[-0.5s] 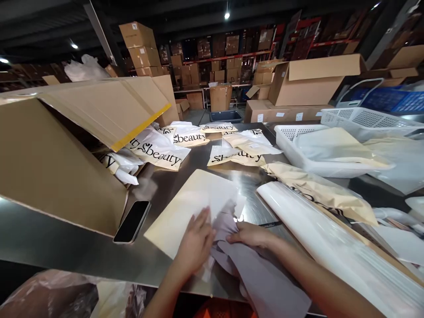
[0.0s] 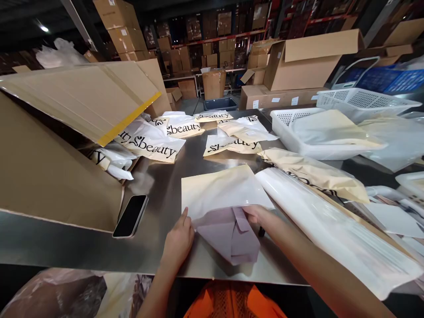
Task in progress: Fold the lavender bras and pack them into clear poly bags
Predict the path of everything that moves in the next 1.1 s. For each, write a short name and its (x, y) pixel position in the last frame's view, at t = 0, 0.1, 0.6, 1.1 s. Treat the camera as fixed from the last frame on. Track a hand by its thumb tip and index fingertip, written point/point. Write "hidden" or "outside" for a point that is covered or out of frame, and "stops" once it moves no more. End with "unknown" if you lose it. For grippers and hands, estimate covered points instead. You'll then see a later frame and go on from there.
lavender bra: (235, 228) (231, 223) (215, 206) (214, 194)
cream and clear poly bag: (224, 191) (223, 193) (216, 193) (219, 193)
left hand: (188, 225)/(191, 228) (198, 229)/(201, 231) (190, 213)/(194, 217) (180, 205)/(183, 209)

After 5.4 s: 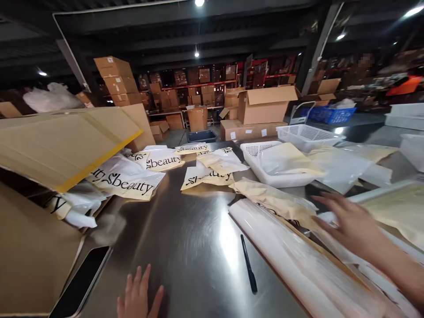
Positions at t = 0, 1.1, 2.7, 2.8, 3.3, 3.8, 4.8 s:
filled poly bag with handwriting: (275, 200) (171, 235) (301, 206) (295, 210) stops
beauty poly bag with white sticker: (205, 179) (205, 179) (205, 179) (205, 179) (202, 177) (170, 216) (173, 253)
left hand: (157, 283)/(151, 267) (152, 251)/(154, 249) (177, 244)/(180, 232) (177, 243)/(181, 232) (179, 239)/(187, 234) (173, 242)/(181, 238) (136, 294)/(134, 311)
right hand: (307, 208)/(308, 197) (189, 245)/(190, 233) (282, 229)/(294, 224) (268, 235)/(307, 236) (214, 183)/(213, 179) (195, 174)/(193, 174) (223, 253)/(232, 266)

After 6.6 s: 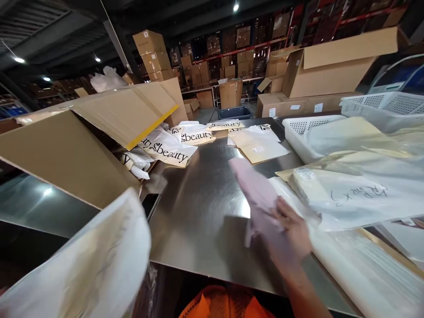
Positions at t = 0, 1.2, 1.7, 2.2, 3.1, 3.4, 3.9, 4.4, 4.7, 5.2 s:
lavender bra with hang tags: (264, 208) (224, 205) (205, 200) (254, 237) (230, 205) (221, 247) (217, 252) (221, 248) (220, 250) (213, 252)

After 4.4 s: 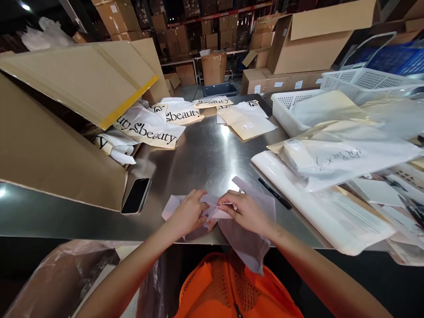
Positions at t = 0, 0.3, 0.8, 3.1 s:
lavender bra with hang tags: (225, 219) (226, 221) (225, 224) (215, 213)
left hand: (209, 217)/(211, 214) (216, 235)/(221, 207) (185, 200)/(190, 210) unknown
right hand: (221, 205)/(219, 207) (218, 204)/(214, 206) (302, 207)/(296, 213) (234, 213)/(231, 202)

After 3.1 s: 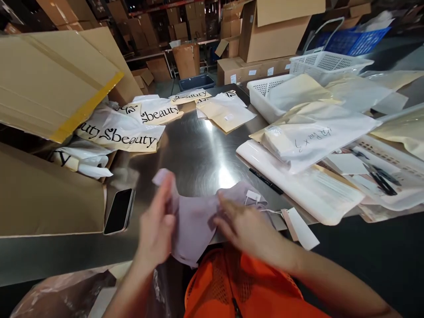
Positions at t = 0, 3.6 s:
lavender bra with hang tags: (205, 216) (265, 233)
right hand: (225, 212)/(221, 200) (268, 223)/(257, 218)

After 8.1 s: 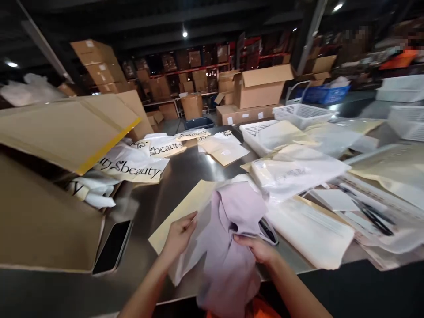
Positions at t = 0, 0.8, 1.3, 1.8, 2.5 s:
lavender bra with hang tags: (231, 243) (220, 228) (214, 218) (212, 230) (214, 217)
cream beauty poly bag: (185, 228) (226, 217) (211, 210) (211, 214) (214, 208)
left hand: (197, 218)/(185, 235) (215, 251)/(216, 263) (198, 205)/(187, 217) (203, 225)/(194, 238) (205, 209)/(197, 222)

